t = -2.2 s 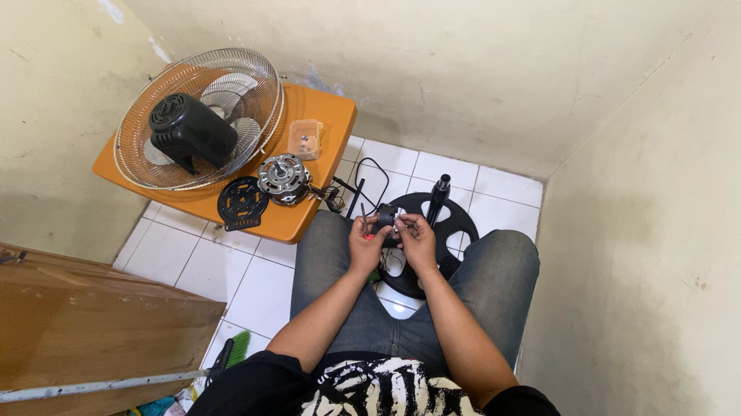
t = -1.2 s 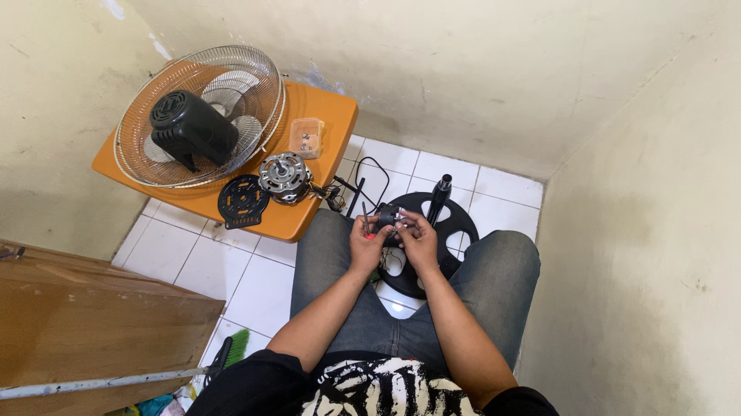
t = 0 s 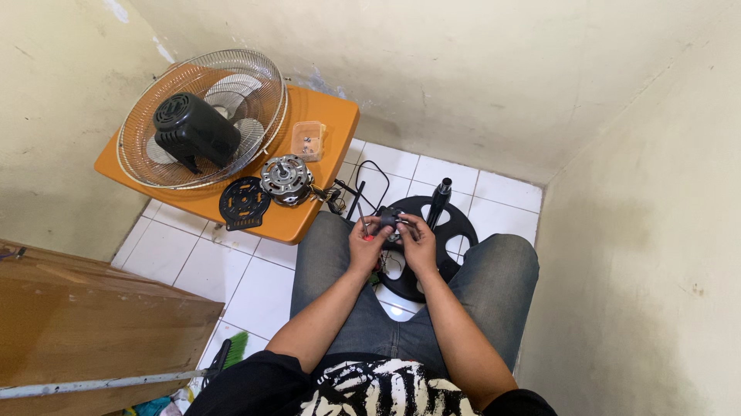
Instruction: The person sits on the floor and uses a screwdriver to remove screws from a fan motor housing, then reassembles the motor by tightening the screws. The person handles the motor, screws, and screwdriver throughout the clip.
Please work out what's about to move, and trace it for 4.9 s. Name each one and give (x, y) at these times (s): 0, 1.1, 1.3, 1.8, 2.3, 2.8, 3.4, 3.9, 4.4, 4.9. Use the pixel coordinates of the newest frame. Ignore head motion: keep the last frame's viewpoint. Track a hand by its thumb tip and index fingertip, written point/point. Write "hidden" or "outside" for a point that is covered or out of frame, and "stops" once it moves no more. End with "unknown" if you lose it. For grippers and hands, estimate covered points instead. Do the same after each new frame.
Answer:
red and black screwdriver: (367, 235) (369, 237) (371, 244) (374, 256) stops

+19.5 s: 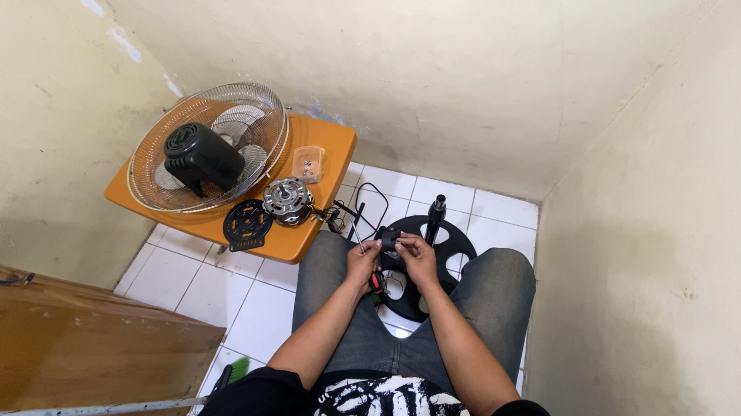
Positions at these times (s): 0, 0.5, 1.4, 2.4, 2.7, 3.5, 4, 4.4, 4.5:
red and black screwdriver: (373, 277) (375, 276) (374, 275) (369, 255) (370, 256) stops

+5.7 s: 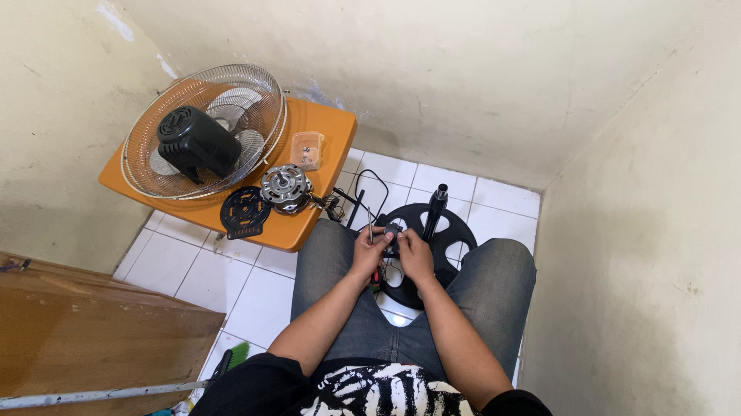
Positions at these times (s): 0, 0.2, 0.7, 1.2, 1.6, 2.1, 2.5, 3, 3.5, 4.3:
small black cylindrical fan part: (393, 235) (389, 233) (389, 235) (391, 236) (391, 236) (393, 232) (395, 228) (409, 224) (418, 216) (425, 215)
red and black screwdriver: (374, 263) (374, 266) (374, 267) (373, 268) (373, 268) (373, 249) (373, 246) stops
left hand: (390, 234)/(386, 232) (385, 231)/(382, 231) (384, 230)/(382, 231) (389, 233)/(385, 233) (389, 233)/(385, 233) (390, 236)/(387, 231) (390, 236)/(388, 228) (401, 247)/(395, 223) stops
right hand: (400, 235)/(401, 239) (395, 238)/(400, 228) (394, 238)/(397, 230) (398, 238)/(399, 232) (397, 238)/(402, 240) (398, 237)/(402, 238) (402, 234)/(403, 234) (426, 221)/(411, 210) (436, 217)/(416, 206) (442, 217)/(415, 213)

